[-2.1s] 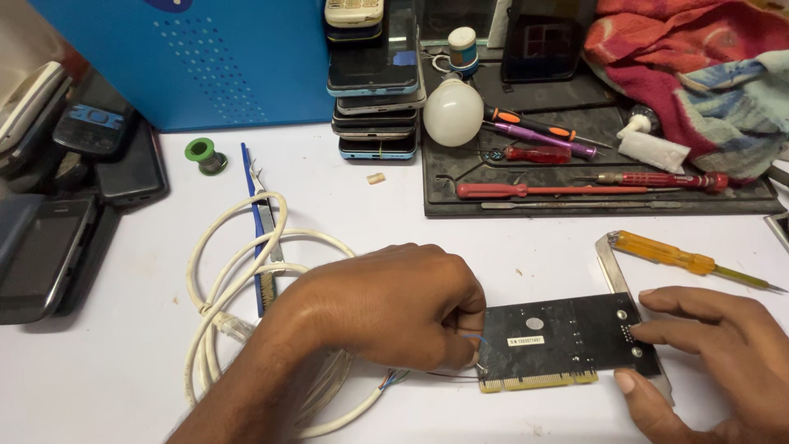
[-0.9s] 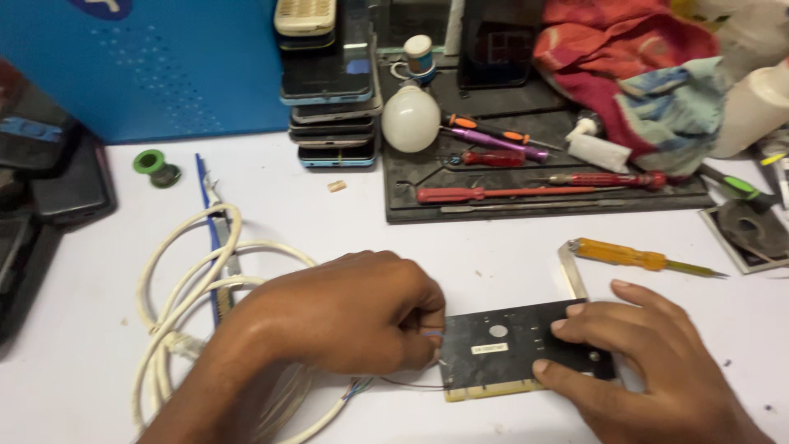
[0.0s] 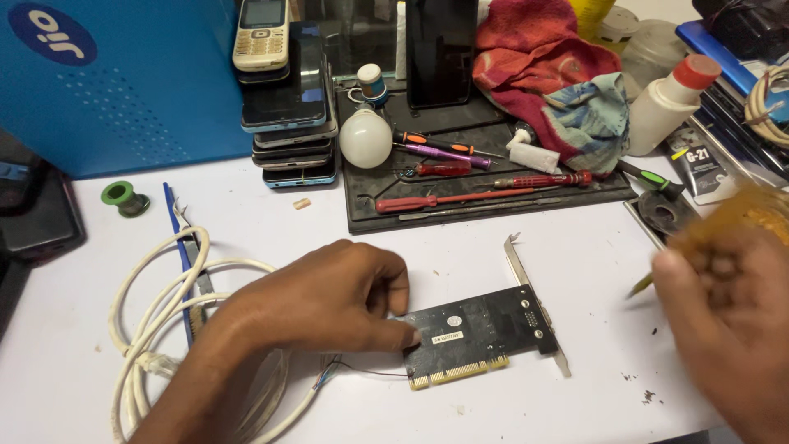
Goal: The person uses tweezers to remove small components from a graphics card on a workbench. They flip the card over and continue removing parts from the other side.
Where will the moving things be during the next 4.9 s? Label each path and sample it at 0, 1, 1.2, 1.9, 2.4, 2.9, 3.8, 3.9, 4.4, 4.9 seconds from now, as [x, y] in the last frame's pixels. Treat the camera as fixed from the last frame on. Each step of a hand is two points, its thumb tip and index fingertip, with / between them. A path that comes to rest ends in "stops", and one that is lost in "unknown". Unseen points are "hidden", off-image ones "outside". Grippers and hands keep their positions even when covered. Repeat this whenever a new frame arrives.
black graphics card: [478, 334] [513, 334] [513, 334] [513, 336] [509, 334] [507, 330] [498, 327] [492, 322] [478, 316] [474, 318]
yellow tester screwdriver: [703, 241] [598, 428] outside [605, 408] [596, 438] [612, 396] [646, 332] [644, 323] [608, 274] [583, 277]
left hand: [407, 348]/[385, 325] [495, 396]/[490, 317] [497, 391]/[492, 317] [493, 393]/[490, 315] [489, 392]/[487, 312] [488, 389]/[483, 308] [480, 385]/[476, 300] [479, 378]/[479, 275] [468, 374]/[460, 279] [459, 373]/[455, 286]
right hand: [666, 261]/[682, 251] [582, 432]/[593, 411] [575, 443]/[591, 415] [554, 404]/[550, 403] [574, 427]/[581, 411] [599, 391]/[611, 369] [608, 314]/[619, 294] [602, 311]/[614, 286] [617, 293]/[577, 249] [588, 283]/[566, 241]

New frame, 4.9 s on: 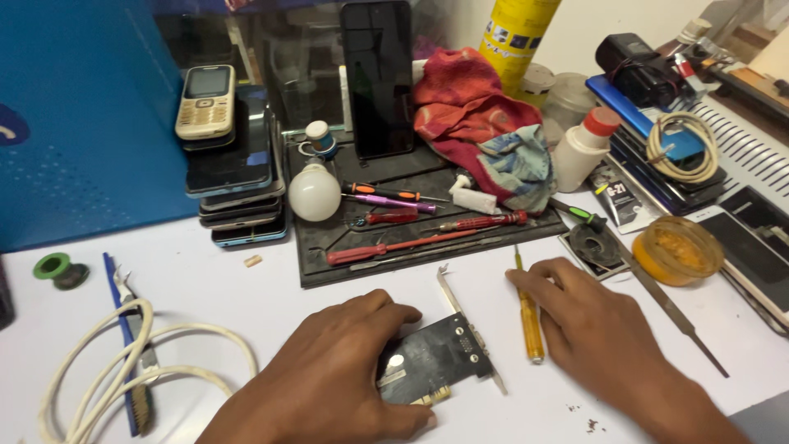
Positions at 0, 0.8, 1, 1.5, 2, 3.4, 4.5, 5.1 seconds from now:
black graphics card: [429, 360] [425, 361] [426, 362] [431, 360] [431, 357] [427, 354] hidden [434, 334]
red and blue cloth: [485, 130] [485, 130] [485, 130] [479, 88] [447, 91] [440, 84] [447, 79] [447, 79]
metal tweezers: [137, 327] [137, 327] [137, 327] [137, 327] [137, 327] [137, 327] [161, 314] [320, 95]
left hand: [418, 419]/[411, 329] [414, 421]/[409, 331] [413, 418]/[407, 334] [421, 409]/[412, 326] [401, 373]/[412, 323] [422, 400]/[408, 321] [418, 391]/[407, 326] [426, 395]/[410, 324]
right hand: [535, 312]/[512, 274] [548, 315]/[525, 279] [538, 222]/[539, 181] [508, 79]/[519, 63] [462, 100]/[448, 67] [468, 82]/[468, 66] [141, 281]/[170, 273] [344, 118]/[353, 130]

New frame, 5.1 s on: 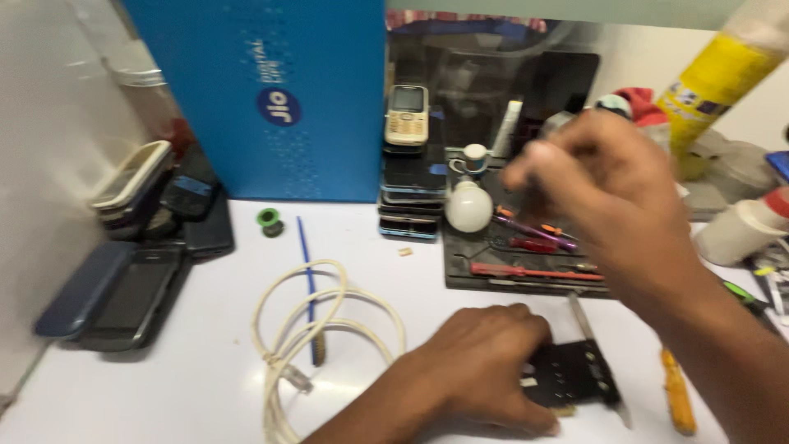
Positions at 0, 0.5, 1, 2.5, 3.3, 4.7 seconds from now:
black graphics card: [561, 374] [547, 369] [505, 367] [519, 367] [537, 368] [514, 371]
metal tweezers: [549, 142] [675, 392] [625, 325] [621, 328] [609, 358] [647, 388]
left hand: [544, 430]/[533, 357] [537, 425]/[528, 344] [473, 405]/[486, 342] [492, 348]/[501, 310] [549, 351]/[544, 333] [510, 398]/[505, 349]
right hand: [547, 160]/[547, 171] [658, 395]/[648, 375] [605, 336]/[587, 307] [639, 327]/[607, 307] [597, 374]/[599, 349] [606, 396]/[599, 379]

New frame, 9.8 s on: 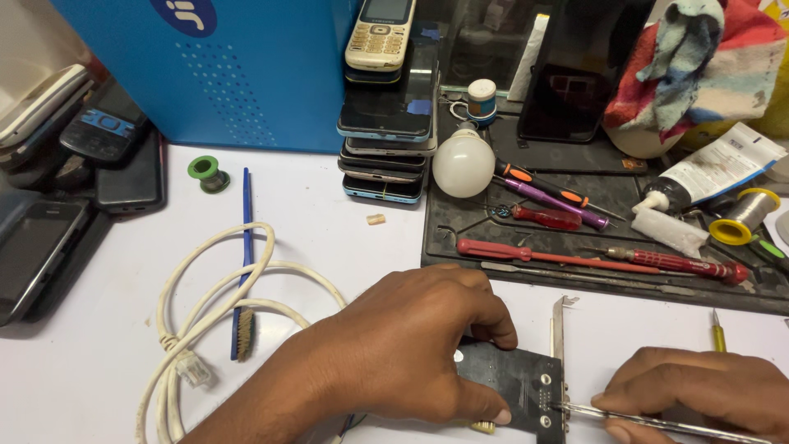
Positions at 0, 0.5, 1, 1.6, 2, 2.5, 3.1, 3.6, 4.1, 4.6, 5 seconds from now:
right hand: [617, 424]/[611, 405] [615, 409]/[612, 392] [618, 410]/[619, 395] [608, 413]/[609, 394] [610, 413]/[609, 396] [610, 411]/[604, 393] [607, 420]/[606, 402] [607, 418]/[607, 403] [622, 426]/[612, 408] [645, 436]/[617, 413] [642, 435]/[614, 414]

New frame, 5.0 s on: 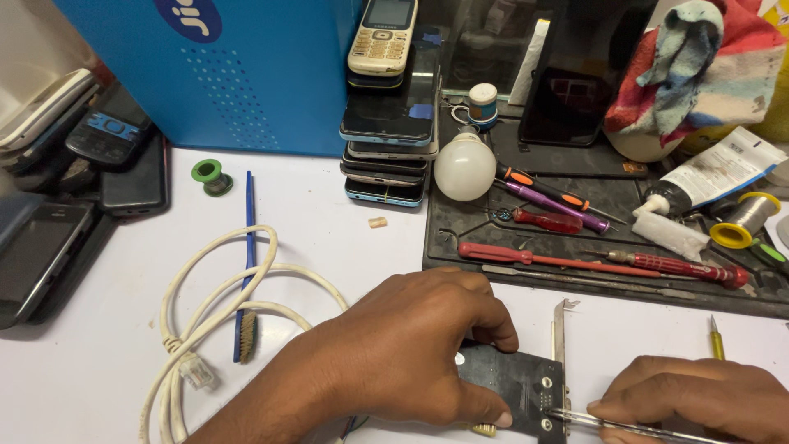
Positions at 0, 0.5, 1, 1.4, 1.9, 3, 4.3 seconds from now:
black graphics card: [503, 386] [503, 385] [496, 370] [492, 373] [491, 381] [491, 380] [490, 360]
metal tweezers: [666, 434] [660, 433] [652, 392] [664, 364] [681, 354] [677, 362] [683, 324]
left hand: [495, 428]/[498, 355] [494, 428]/[497, 352] [474, 384]/[491, 340] [470, 383]/[490, 341] [498, 432]/[490, 342] [497, 432]/[491, 339] [487, 424]/[496, 321]
right hand: [640, 440]/[613, 418] outside/[614, 424] [606, 392]/[607, 371] [602, 356]/[607, 340] [622, 347]/[630, 361] [613, 359]/[614, 355] [622, 323]/[623, 316]

